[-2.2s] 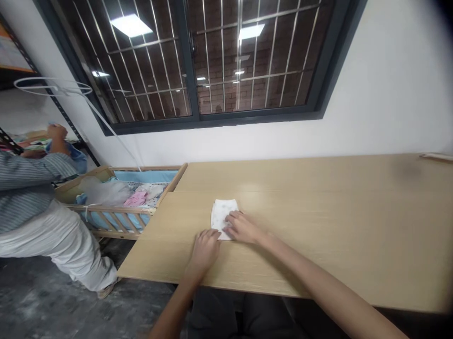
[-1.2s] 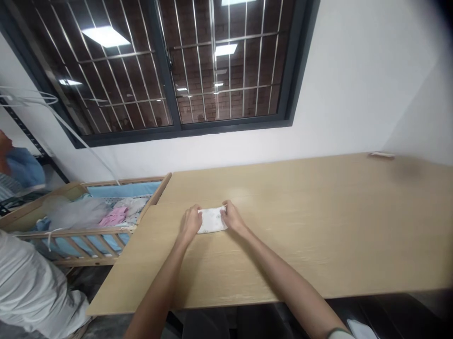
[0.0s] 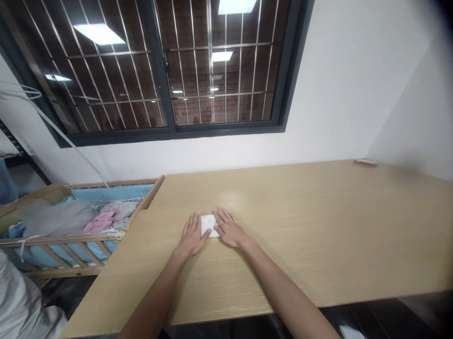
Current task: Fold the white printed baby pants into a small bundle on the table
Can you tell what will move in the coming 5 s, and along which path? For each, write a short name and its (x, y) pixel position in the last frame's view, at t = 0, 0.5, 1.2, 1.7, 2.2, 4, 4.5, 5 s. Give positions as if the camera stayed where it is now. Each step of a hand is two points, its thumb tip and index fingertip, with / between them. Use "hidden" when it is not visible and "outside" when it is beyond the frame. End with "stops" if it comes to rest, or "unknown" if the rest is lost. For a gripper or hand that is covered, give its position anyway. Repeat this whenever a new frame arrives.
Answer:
white printed baby pants: (209, 225) (211, 225) (210, 229) (206, 225) (207, 227) (137, 335) (120, 337) (189, 301)
left hand: (208, 228)/(199, 215) (203, 232)/(207, 221) (205, 232)/(200, 220) (222, 252)/(222, 241) (215, 239)/(214, 239) unknown
right hand: (215, 225)/(214, 212) (224, 229)/(214, 214) (215, 213)/(222, 207) (204, 230)/(195, 226) (211, 218)/(209, 207) (143, 311)/(149, 311) (171, 321)/(171, 300) (237, 236)/(223, 221)

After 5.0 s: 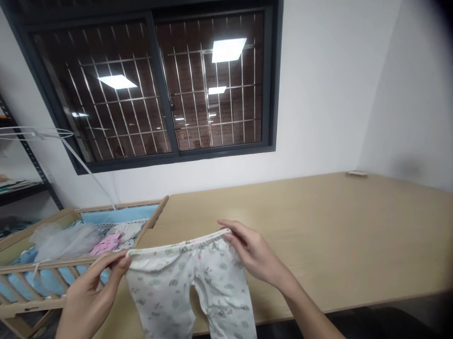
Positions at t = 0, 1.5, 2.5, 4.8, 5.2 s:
white printed baby pants: (193, 282) (215, 270) (206, 266) stops
right hand: (226, 234)/(217, 225) (228, 221)/(228, 220) (220, 216)/(222, 213) (201, 231)/(197, 221) (215, 337)/(211, 309)

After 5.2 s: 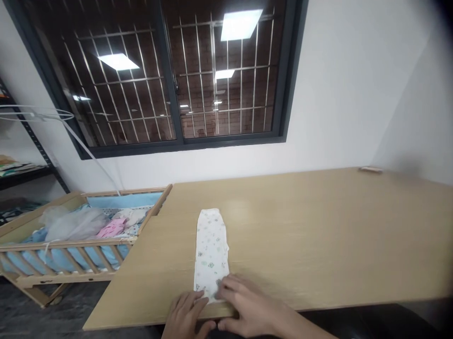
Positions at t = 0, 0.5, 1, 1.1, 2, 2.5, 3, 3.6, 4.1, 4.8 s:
white printed baby pants: (212, 254) (218, 265) (214, 244) (214, 243) (213, 240) (213, 244) (215, 243) (213, 231) (213, 226) (213, 231)
left hand: (207, 316)/(207, 300) (205, 316)/(212, 306) (199, 221)/(201, 224) (200, 220)/(202, 221) (221, 276)/(215, 259) (209, 271)/(213, 260) (201, 259)/(204, 261) (200, 224)/(200, 221) (216, 230)/(208, 219) (216, 237)/(210, 224)
right hand: (221, 328)/(216, 299) (244, 311)/(229, 306) (216, 218)/(212, 216) (217, 217)/(212, 215) (201, 247)/(194, 238) (209, 228)/(206, 220) (233, 263)/(223, 251) (226, 224)/(225, 220) (211, 231)/(206, 221) (219, 236)/(215, 221)

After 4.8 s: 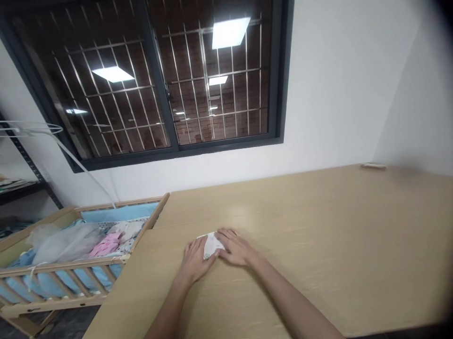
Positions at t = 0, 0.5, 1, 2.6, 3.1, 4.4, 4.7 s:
white printed baby pants: (212, 245) (214, 238) (219, 254) (218, 256) (202, 331) outside outside
left hand: (215, 252)/(208, 236) (206, 242)/(208, 240) (210, 253)/(207, 242) (213, 251)/(207, 254) (196, 311)/(184, 324) unknown
right hand: (218, 251)/(214, 233) (223, 238)/(221, 228) (220, 233)/(225, 228) (218, 240)/(218, 238) (210, 294)/(209, 291) outside (253, 278)/(231, 269)

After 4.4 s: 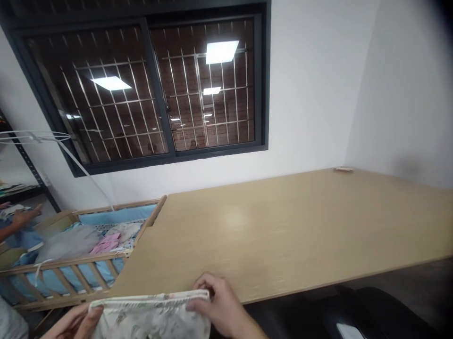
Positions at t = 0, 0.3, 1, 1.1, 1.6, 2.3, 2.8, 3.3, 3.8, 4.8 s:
white printed baby pants: (151, 318) (183, 283) (217, 273) (216, 272) (215, 262) (212, 258) (198, 262) (194, 264) (194, 258) (204, 259)
right hand: (188, 305)/(192, 295) (229, 232)/(216, 229) (227, 221)/(224, 221) (226, 221)/(224, 221) (224, 216)/(223, 215) (224, 216)/(224, 214) (199, 211)/(200, 208) (179, 225)/(179, 220) (180, 279)/(172, 266) (200, 242)/(195, 242)

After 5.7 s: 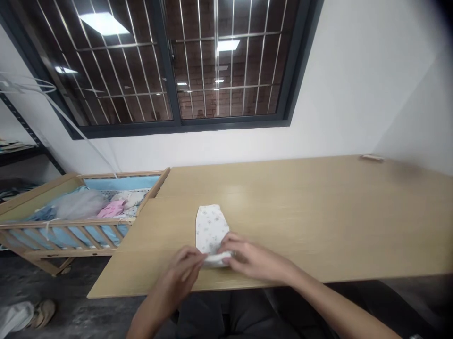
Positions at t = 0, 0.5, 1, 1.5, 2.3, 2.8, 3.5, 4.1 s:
white printed baby pants: (212, 235) (213, 227) (211, 222) (212, 227) (208, 224) (209, 217) (207, 211) (209, 211)
left hand: (198, 263)/(209, 257) (203, 205)/(206, 206) (221, 251)/(212, 242) (219, 255)/(212, 241) (201, 242)/(205, 242) (198, 229)/(199, 226) (199, 204)/(197, 199) (213, 216)/(203, 204)
right hand: (226, 258)/(215, 255) (217, 205)/(214, 204) (199, 238)/(189, 227) (202, 223)/(196, 212) (214, 240)/(211, 227) (220, 219)/(216, 216) (217, 203)/(215, 196) (213, 211)/(212, 201)

